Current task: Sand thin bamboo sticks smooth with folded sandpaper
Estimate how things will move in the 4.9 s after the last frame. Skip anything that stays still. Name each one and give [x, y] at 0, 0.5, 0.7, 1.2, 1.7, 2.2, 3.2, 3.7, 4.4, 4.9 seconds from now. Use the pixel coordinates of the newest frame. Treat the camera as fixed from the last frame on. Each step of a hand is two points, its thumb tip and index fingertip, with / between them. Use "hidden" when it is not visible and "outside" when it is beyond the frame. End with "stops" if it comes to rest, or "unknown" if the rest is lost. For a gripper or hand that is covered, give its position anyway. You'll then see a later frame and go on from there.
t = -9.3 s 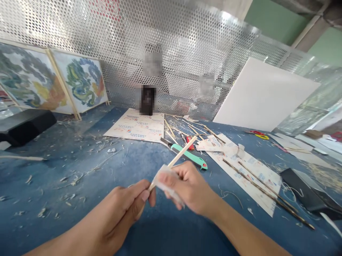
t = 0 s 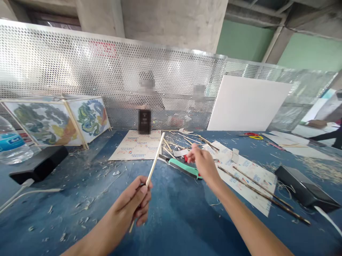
pale bamboo stick: [148, 181] [135, 201] [130, 202] [130, 196] [138, 193] [134, 193] [143, 198] [157, 175] [164, 157] [158, 158]
green utility knife: [183, 167] [175, 158] [168, 168] [177, 160] [185, 155] [167, 186] [184, 157] [185, 162] stops
left hand: [148, 183]/[147, 190] [145, 175]/[148, 183] [143, 179]/[145, 187] [138, 176]/[140, 186] [139, 185]/[143, 192] [131, 187]/[130, 207] [147, 188]/[150, 199] [144, 185]/[150, 185] [125, 168]/[130, 167] [120, 172]/[124, 163]
right hand: [191, 146]/[188, 161] [174, 163]/[174, 155] [169, 172]/[168, 162] [173, 168]/[172, 157] [180, 161]/[180, 151] [168, 191]/[160, 170] [181, 160]/[181, 153] [186, 153]/[182, 157] [203, 147]/[200, 147] [195, 148]/[193, 150]

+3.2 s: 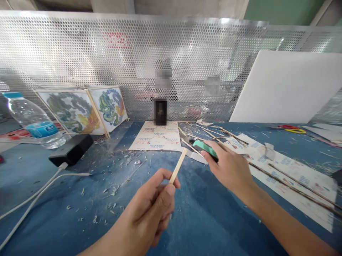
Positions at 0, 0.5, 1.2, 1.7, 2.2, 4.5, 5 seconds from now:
pale bamboo stick: [169, 188] [182, 165] [192, 145] [185, 147] [136, 219] outside outside
green utility knife: [204, 148] [208, 155] stops
left hand: [177, 179]/[180, 191] [170, 176]/[175, 175] [150, 155]/[155, 155] [147, 159]/[151, 149] [152, 162]/[151, 189] [43, 120]/[52, 121] unknown
right hand: [206, 151]/[205, 143] [220, 142]/[214, 147] [240, 135]/[237, 136] [228, 137]/[225, 139] [204, 152]/[200, 159] [190, 181]/[182, 176] [323, 223]/[296, 210]

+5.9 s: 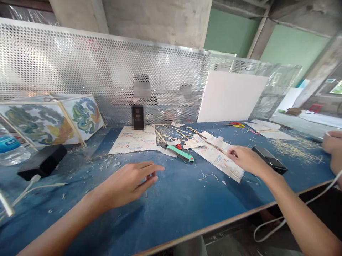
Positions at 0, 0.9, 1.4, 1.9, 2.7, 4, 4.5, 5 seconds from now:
dark mottled bamboo stick: [216, 148] [155, 163] [151, 157] [152, 161] [151, 157] [145, 169] [151, 174] [152, 173]
folded white sandpaper: [174, 143] hidden hidden [180, 136] [182, 139] [164, 165] [162, 161] [160, 161]
left hand: [159, 177]/[168, 171] [158, 179]/[162, 188] [150, 176]/[159, 170] [154, 182]/[162, 172] [152, 183]/[158, 180] [150, 172]/[153, 177] [154, 176]/[159, 189] [153, 177]/[158, 190]
right hand: [225, 155]/[229, 159] [176, 146]/[174, 145] [176, 147]/[174, 147] [180, 142]/[178, 141] [182, 139]/[182, 133] [161, 159]/[165, 168] [162, 158]/[168, 172] [160, 160]/[167, 175]

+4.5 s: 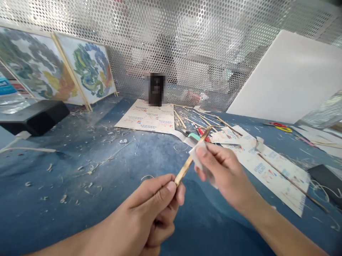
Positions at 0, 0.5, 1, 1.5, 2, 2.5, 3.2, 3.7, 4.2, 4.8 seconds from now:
dark mottled bamboo stick: [178, 179] [178, 178] [177, 181] [177, 185] [181, 184] [196, 156] [197, 156] [191, 157] [199, 161] [197, 157]
folded white sandpaper: [201, 159] [195, 158] [191, 169] [188, 183] [188, 181] [208, 159] [216, 144] [207, 148] [213, 147] [218, 141]
left hand: [175, 176]/[182, 201] [173, 177]/[179, 199] [176, 181]/[178, 194] [184, 187]/[183, 208] [199, 228]/[175, 222] [170, 190]/[177, 202] [170, 172]/[175, 174] [169, 215]/[175, 207] [190, 194]/[175, 224] [186, 192]/[174, 225]
right hand: [195, 151]/[199, 176] [192, 153]/[197, 180] [189, 154]/[199, 184] [183, 171]/[199, 202] [182, 172]/[193, 203] [202, 147]/[202, 168] [212, 137]/[214, 167] [202, 142]/[207, 172] [211, 138]/[213, 170] [216, 136]/[218, 167]

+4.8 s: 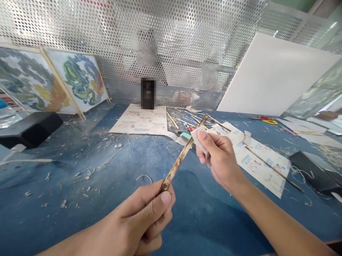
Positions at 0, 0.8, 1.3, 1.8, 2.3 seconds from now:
folded white sandpaper: [200, 139] [188, 147] [203, 133] [208, 130] [193, 145]
left hand: [173, 185]/[165, 214] [167, 193]/[170, 205] [168, 199]/[172, 209] [168, 199]/[170, 208] [164, 222]/[171, 207]
right hand: [197, 135]/[202, 161] [184, 144]/[188, 161] [199, 130]/[201, 148] [204, 125]/[207, 146] [192, 137]/[193, 160]

